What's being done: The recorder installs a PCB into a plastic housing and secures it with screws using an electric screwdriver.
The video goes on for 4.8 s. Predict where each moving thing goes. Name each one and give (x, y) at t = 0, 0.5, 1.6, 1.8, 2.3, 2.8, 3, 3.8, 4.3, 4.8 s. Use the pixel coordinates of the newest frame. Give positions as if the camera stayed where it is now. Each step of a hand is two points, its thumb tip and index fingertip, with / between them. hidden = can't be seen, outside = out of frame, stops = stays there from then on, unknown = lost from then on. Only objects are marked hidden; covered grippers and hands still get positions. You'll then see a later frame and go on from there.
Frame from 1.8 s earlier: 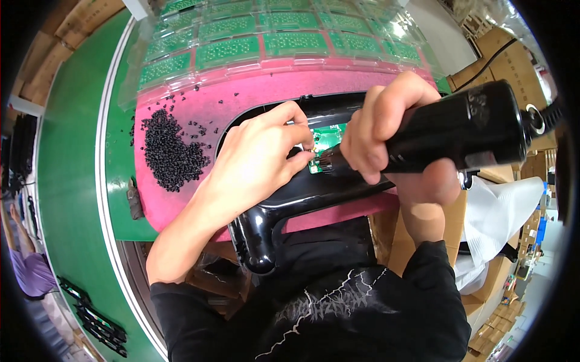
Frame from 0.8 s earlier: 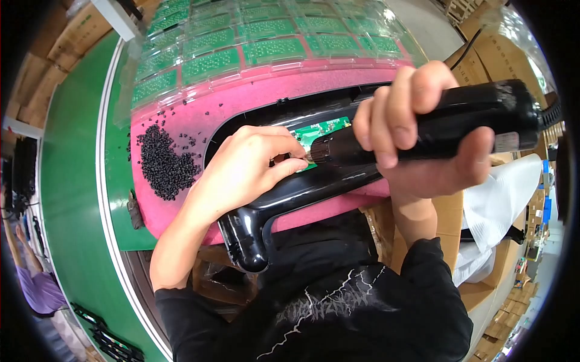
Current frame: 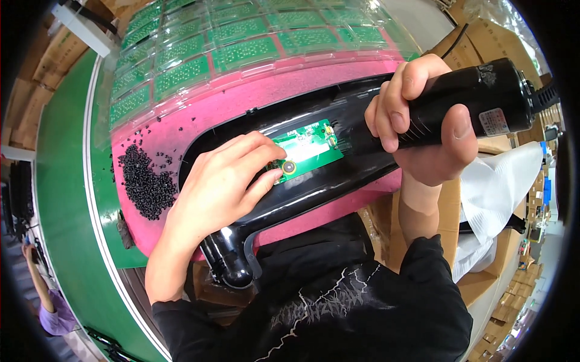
black electric screwdriver: (444, 107) (424, 113) (307, 25) stops
black plastic housing with green circuit board: (317, 156) (317, 156) (335, 157) (322, 151) (66, 229) (64, 230) (63, 231) (84, 303) stops
black plastic housing: hidden hidden hidden hidden hidden hidden hidden (501, 241) (498, 263) (479, 263)
white foam wrapping sheet: (497, 190) (497, 190) (497, 190) (497, 190) (497, 190) (504, 187) (494, 188) (492, 204) (497, 202) (497, 202)
left hand: (272, 176)/(277, 155) (280, 176)/(281, 159) (217, 151)/(199, 148) (162, 217)/(147, 206) (71, 276)/(72, 267) (77, 251)/(65, 249) (67, 225)/(63, 218) unknown
right hand: (466, 116)/(402, 83) (449, 128)/(393, 97) outside unknown

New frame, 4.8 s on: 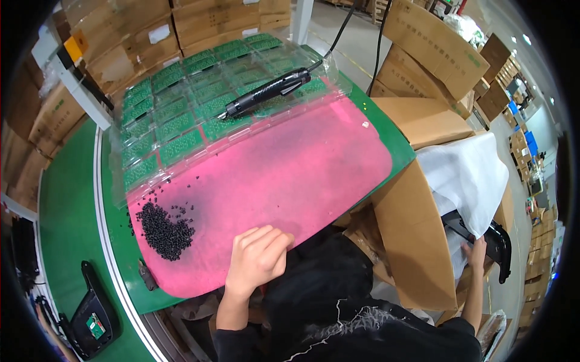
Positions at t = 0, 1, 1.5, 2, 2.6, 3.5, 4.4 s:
black plastic housing: (480, 237) (320, 198) (286, 186) stops
green circuit board: hidden hidden (232, 55) (177, 64) (295, 239) (277, 188) (278, 189)
left hand: (277, 244)/(284, 243) (254, 186)/(243, 154) (237, 177)/(227, 179) (217, 161)/(172, 129) (279, 256)/(299, 228) (260, 217)/(248, 184) (261, 218)/(250, 184)
right hand: (464, 245)/(473, 230) (347, 223)/(356, 214) (222, 74)/(216, 65) (208, 82)/(194, 65) (316, 219)/(310, 205) (311, 189)/(297, 159) (313, 187)/(298, 160)

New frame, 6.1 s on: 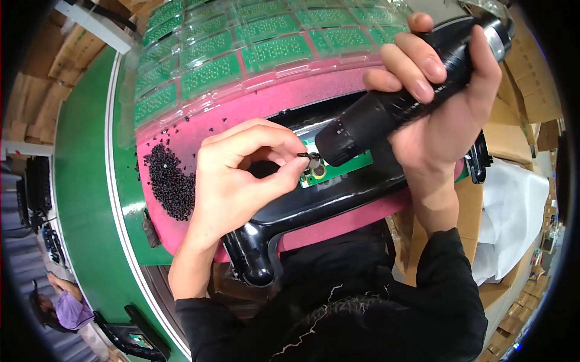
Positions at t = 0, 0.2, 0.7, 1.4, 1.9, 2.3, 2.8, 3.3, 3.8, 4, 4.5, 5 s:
black electric screwdriver: (412, 91) (429, 108) (432, 119) (453, 78) (449, 75) (445, 73) (427, 142) (417, 123) (419, 129) (410, 122) (352, 79) (402, 104)
pinch of small black screws: (308, 157) (324, 157) (318, 160) hidden hidden hidden (315, 168) (314, 162) (311, 153) hidden hidden hidden
left hand: (299, 163)/(298, 148) (289, 158)/(292, 149) (309, 178)/(307, 163) (288, 150)/(281, 152) (301, 173)/(300, 167) (299, 173)/(298, 168) (312, 172)/(306, 160) (291, 149)/(285, 142) (299, 150)/(297, 143) (288, 139)/(283, 143) (283, 142)/(271, 147) (293, 157)/(291, 150)
right hand: (477, 29)/(417, 10) (522, 79)/(469, 44) (532, 115)/(483, 62) (471, 69)/(411, 46) (392, 72)/(378, 67) (425, 77)/(375, 62) (509, 210)/(477, 129) (491, 147)/(402, 90) (513, 164)/(438, 99) (477, 136)/(388, 90) (312, 119)/(290, 86) (461, 106)/(374, 75)

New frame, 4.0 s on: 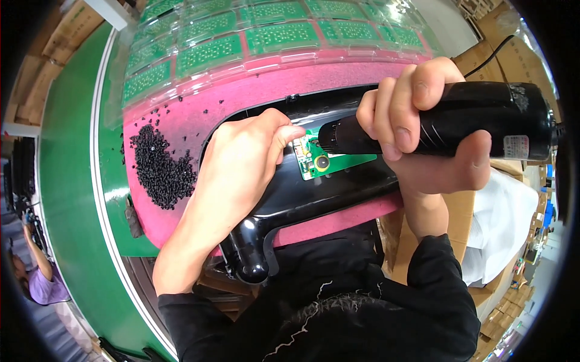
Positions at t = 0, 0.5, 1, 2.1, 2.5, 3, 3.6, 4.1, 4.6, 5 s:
black electric screwdriver: (440, 122) (414, 64) (441, 101) (452, 146) (444, 139) (429, 134) (456, 174) (479, 176) (478, 117) (464, 111)
pinch of small black screws: hidden hidden hidden (317, 161) (318, 163) (320, 165) (322, 170) (380, 166) hidden hidden
left hand: (291, 127)/(284, 131) (285, 130)/(271, 134) (293, 147)/(292, 139) (314, 171)/(303, 155) (304, 130)/(288, 147) (302, 127)/(284, 129) (310, 165)/(311, 149) (315, 182)/(320, 142) (300, 184)/(314, 133) (301, 183)/(311, 138)
right hand: (505, 146)/(418, 86) (355, 102)/(314, 66) (496, 115)/(409, 68) (535, 215)/(494, 131) (506, 186)/(410, 106) (406, 242)/(349, 134) (531, 281)/(521, 169) (532, 234)/(502, 134) (500, 131)/(447, 97) (451, 140)/(419, 96)

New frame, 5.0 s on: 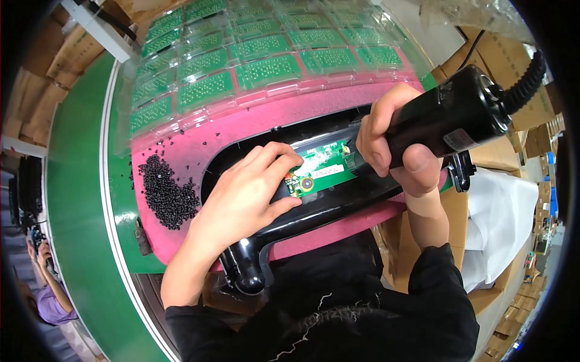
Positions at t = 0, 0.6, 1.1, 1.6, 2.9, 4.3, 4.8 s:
black electric screwdriver: (430, 122) (358, 32) stops
black plastic housing: (331, 172) (327, 165) (335, 166) (291, 79) (80, 267) hidden hidden
green circuit board: (321, 168) (321, 168) (315, 190) (227, 231) (85, 268) hidden hidden
white foam wrapping sheet: (498, 217) (498, 217) (498, 217) (498, 217) (498, 217) (536, 242) hidden
left hand: (292, 204)/(298, 164) (256, 150)/(250, 120) (250, 167)/(239, 162) (146, 257)/(133, 244) (87, 261)/(86, 252) (280, 234)/(274, 230) (394, 245)/(404, 240)
right hand: (403, 154)/(378, 119) (514, 116)/(528, 57) (468, 293)/(485, 287) (507, 263)/(530, 259) unknown

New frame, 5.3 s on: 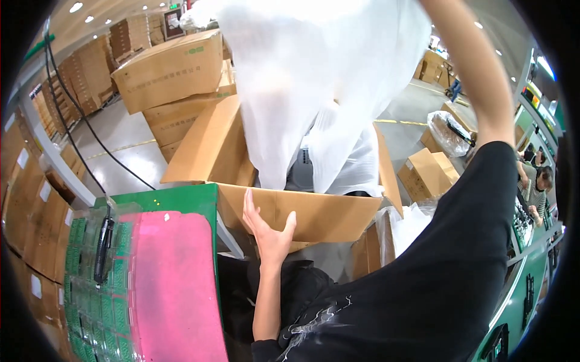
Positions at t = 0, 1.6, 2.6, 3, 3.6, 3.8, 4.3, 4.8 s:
white foam wrapping sheet: (313, 77) (440, 151) (388, 169) (469, 214) (441, 238) stops
black plastic housing: hidden (337, 156) (337, 156) (337, 156) (337, 156) (337, 156) (323, 156) (301, 93)
left hand: (289, 216)/(249, 192) (285, 258)/(287, 256) (284, 258)/(286, 256) (288, 259)/(291, 255) (287, 261)/(290, 257) (284, 262)/(286, 260) (284, 260)/(284, 256) (290, 247)/(266, 232)
right hand: outside (454, 127)/(458, 114) (424, 181)/(430, 170) (459, 229)/(465, 226) (398, 268)/(395, 272) (402, 177)/(402, 177) (328, 151)/(333, 153) (304, 55)/(303, 64)

